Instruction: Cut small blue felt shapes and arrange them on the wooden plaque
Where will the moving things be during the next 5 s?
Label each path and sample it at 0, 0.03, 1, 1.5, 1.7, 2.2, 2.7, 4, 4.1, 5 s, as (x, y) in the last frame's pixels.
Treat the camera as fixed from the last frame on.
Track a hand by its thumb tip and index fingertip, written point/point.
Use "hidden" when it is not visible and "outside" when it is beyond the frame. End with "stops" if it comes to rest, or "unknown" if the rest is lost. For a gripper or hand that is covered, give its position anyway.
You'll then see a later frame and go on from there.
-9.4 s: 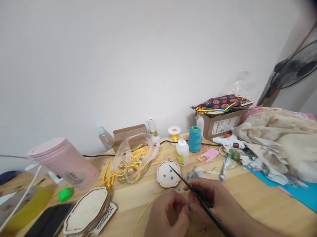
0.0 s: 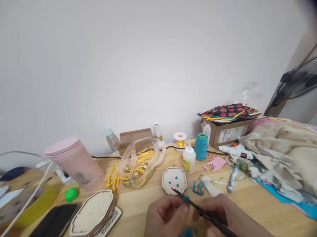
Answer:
black scissors: (202, 211) (201, 211) (201, 210) (203, 210) (204, 212) (230, 199) (221, 203) (212, 205) (213, 206) (216, 207)
small blue felt piece: (187, 199) (187, 199) (185, 197) (185, 196) (185, 196) hidden hidden (188, 188) (189, 189) (193, 192)
right hand: outside/(198, 230) (205, 236)/(199, 230) outside/(197, 228) (202, 233)/(199, 230) (203, 233)/(205, 235) (214, 209)/(215, 209) (216, 211)/(206, 203) (208, 224)/(196, 208) (209, 225)/(197, 212) (210, 224)/(197, 214)

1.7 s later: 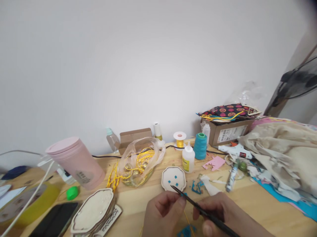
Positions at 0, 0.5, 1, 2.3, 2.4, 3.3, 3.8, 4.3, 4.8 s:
black scissors: (202, 210) (228, 198) (219, 201) (210, 203) stops
small blue felt piece: (183, 194) hidden hidden (187, 187) (188, 187) (192, 191) (193, 191) (191, 190) (191, 189)
left hand: (185, 196)/(186, 205) (193, 204)/(191, 211) (205, 213)/(209, 221) (191, 188)/(193, 197) (191, 189)/(193, 198) (193, 191)/(195, 200) (194, 190)/(197, 196) (195, 190)/(195, 201) (195, 188)/(196, 201)
right hand: (200, 230)/(203, 232) (212, 207)/(213, 208) (214, 209)/(204, 201) (206, 221)/(194, 206) (206, 222)/(195, 210) (208, 222)/(196, 212) (209, 219)/(197, 209) (210, 215)/(198, 215) (209, 215)/(197, 214)

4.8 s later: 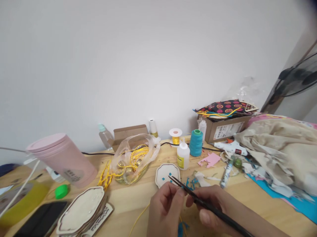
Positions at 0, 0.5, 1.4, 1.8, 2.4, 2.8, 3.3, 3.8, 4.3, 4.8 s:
right hand: (200, 216)/(189, 213) (201, 218)/(187, 210) (207, 222)/(187, 208) (201, 223)/(185, 209) (201, 220)/(187, 204) (200, 217)/(187, 210) (199, 217)/(187, 210) (199, 214)/(187, 208) (198, 219)/(188, 208) (201, 219)/(187, 209)

